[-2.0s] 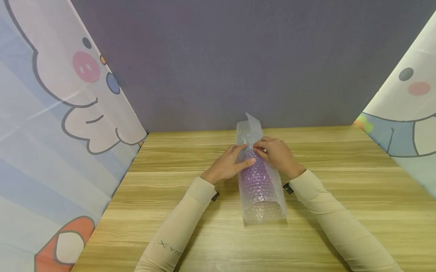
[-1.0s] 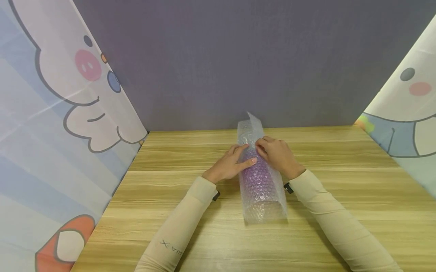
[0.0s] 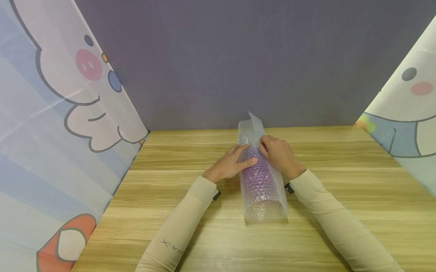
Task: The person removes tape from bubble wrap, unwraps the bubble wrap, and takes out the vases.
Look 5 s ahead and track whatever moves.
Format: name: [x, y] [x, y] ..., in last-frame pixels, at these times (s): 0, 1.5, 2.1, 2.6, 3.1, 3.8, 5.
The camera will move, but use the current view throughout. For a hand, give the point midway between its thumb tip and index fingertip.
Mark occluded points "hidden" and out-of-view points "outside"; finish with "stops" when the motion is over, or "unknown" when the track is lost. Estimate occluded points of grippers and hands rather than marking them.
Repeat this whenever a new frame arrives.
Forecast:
clear bubble wrap sheet: [261, 172] [262, 170] [266, 171] [270, 171] stops
left hand: [253, 152] [255, 151] [254, 152] [253, 152] [252, 153] [248, 154] [243, 154]
right hand: [263, 146] [264, 145] [274, 140] [281, 145] [288, 148] [297, 153] [298, 152]

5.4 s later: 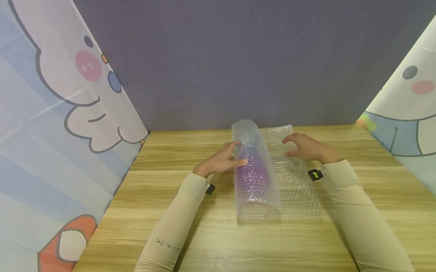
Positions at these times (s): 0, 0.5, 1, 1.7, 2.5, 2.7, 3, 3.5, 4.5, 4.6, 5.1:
left hand: [244, 151] [250, 153] [251, 158] [263, 174] [270, 192] [267, 188] [261, 183] [252, 162] [235, 157] [234, 158] [234, 164]
right hand: [287, 150] [281, 161] stops

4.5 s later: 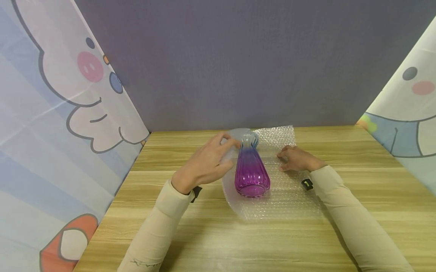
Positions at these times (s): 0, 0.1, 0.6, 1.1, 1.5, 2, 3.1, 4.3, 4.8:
clear bubble wrap sheet: [266, 173] [266, 173] [265, 173] [264, 173] [263, 173] [260, 174] [255, 173] stops
left hand: [234, 157] [233, 158] [234, 164] [232, 160] [228, 144] [222, 142] [210, 154] [205, 154] [203, 154]

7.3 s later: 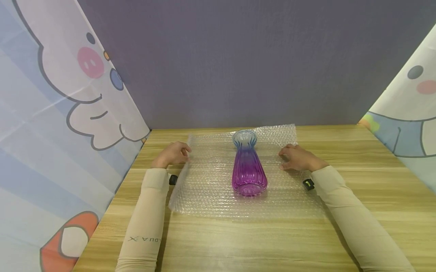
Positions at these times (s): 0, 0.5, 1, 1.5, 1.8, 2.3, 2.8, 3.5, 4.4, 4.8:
left hand: [188, 157] [183, 158] [182, 161] [181, 162] [181, 162] [181, 163] [184, 160] [220, 161] [223, 165] [223, 166]

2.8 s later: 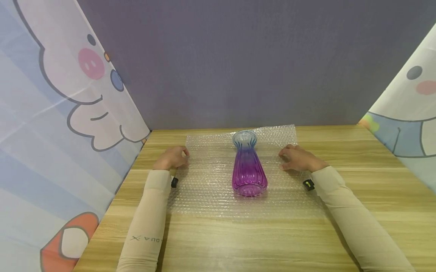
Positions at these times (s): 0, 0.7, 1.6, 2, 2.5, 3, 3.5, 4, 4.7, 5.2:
left hand: [185, 160] [220, 161] [223, 166] stops
right hand: [282, 163] [282, 164] [282, 163] [282, 163] [282, 163] [276, 154] [262, 150] [255, 154] [251, 158] [251, 159]

